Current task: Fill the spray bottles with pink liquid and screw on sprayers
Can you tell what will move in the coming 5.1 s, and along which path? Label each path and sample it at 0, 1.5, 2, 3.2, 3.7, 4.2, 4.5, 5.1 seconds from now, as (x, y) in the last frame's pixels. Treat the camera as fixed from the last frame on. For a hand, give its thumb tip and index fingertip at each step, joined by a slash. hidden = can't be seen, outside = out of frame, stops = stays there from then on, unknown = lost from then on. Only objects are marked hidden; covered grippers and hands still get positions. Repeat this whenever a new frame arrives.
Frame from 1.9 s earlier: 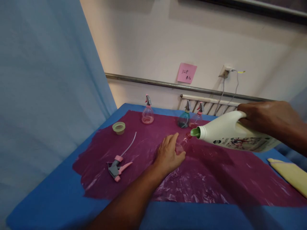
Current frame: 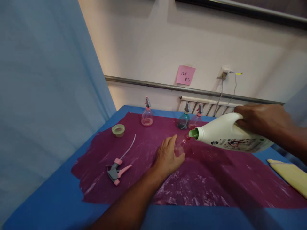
pink and grey sprayer head: (115, 172) (115, 172) hidden (201, 107) (185, 120) (186, 130) (184, 131) (178, 130)

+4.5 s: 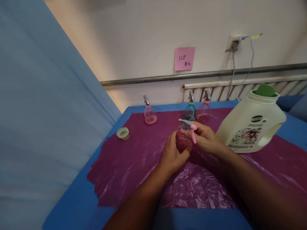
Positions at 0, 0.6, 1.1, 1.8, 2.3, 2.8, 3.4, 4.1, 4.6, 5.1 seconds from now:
pink and grey sprayer head: (188, 126) (182, 125) (183, 124) (182, 122) (183, 122) (184, 121) (184, 121) (185, 122) stops
left hand: (190, 149)/(181, 131) (190, 148)/(180, 128) (190, 148)/(180, 127) (190, 147)/(180, 126) (191, 148)/(181, 125) (191, 148)/(180, 125) (192, 148)/(181, 125) (192, 149)/(178, 125) (191, 149)/(177, 126) (191, 150)/(176, 127)
right hand: (184, 133)/(181, 127) (180, 132)/(187, 128) (186, 129)/(186, 115) (182, 130)/(186, 120) (183, 130)/(185, 119) (186, 130)/(185, 118) (186, 131)/(185, 118) (184, 133)/(187, 121) (184, 134)/(187, 123) (183, 135)/(184, 127)

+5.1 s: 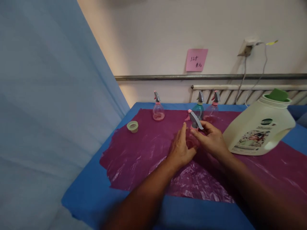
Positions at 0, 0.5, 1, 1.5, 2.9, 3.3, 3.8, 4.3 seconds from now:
clear pink bottle: (192, 140) (187, 124) (172, 113) (172, 111) stops
pink and grey sprayer head: (195, 120) (188, 102) (174, 98) (172, 95) stops
teal bottle: (198, 111) (198, 111) (198, 111) (198, 111) (189, 140) stops
green and grey sprayer head: (201, 98) (201, 98) (201, 98) (200, 95) (193, 122) (192, 124) (193, 124) (197, 127)
left hand: (197, 146)/(185, 123) (187, 140)/(187, 135) (189, 142)/(191, 142) (190, 141)/(192, 142) (197, 144)/(192, 129) (198, 145)/(191, 128) (199, 144)/(197, 132) (199, 145)/(194, 130)
right hand: (191, 130)/(193, 124) (185, 110)/(187, 109) (171, 104)/(172, 103) (194, 96)/(199, 88) (195, 132)/(198, 117) (194, 131)/(202, 114) (195, 131)/(202, 112) (195, 133)/(201, 113)

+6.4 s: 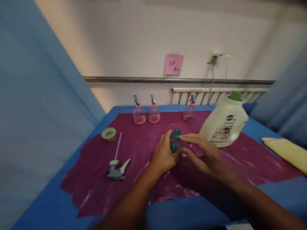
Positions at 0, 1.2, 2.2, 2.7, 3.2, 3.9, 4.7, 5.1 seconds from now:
teal bottle: (176, 142) (170, 138) (172, 137) (175, 138) (176, 139) stops
left hand: (180, 150)/(172, 130) (175, 143)/(164, 128) (174, 144)/(167, 128) (176, 147)/(169, 130) (176, 148)/(170, 130) stops

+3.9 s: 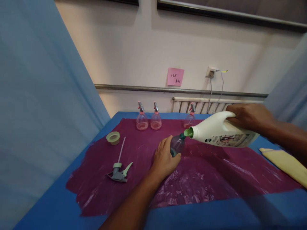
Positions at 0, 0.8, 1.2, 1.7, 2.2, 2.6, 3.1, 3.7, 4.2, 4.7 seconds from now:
right hand: (226, 118)/(231, 117) (228, 116)/(231, 114) (228, 114)/(231, 113) (227, 114)/(230, 113) stops

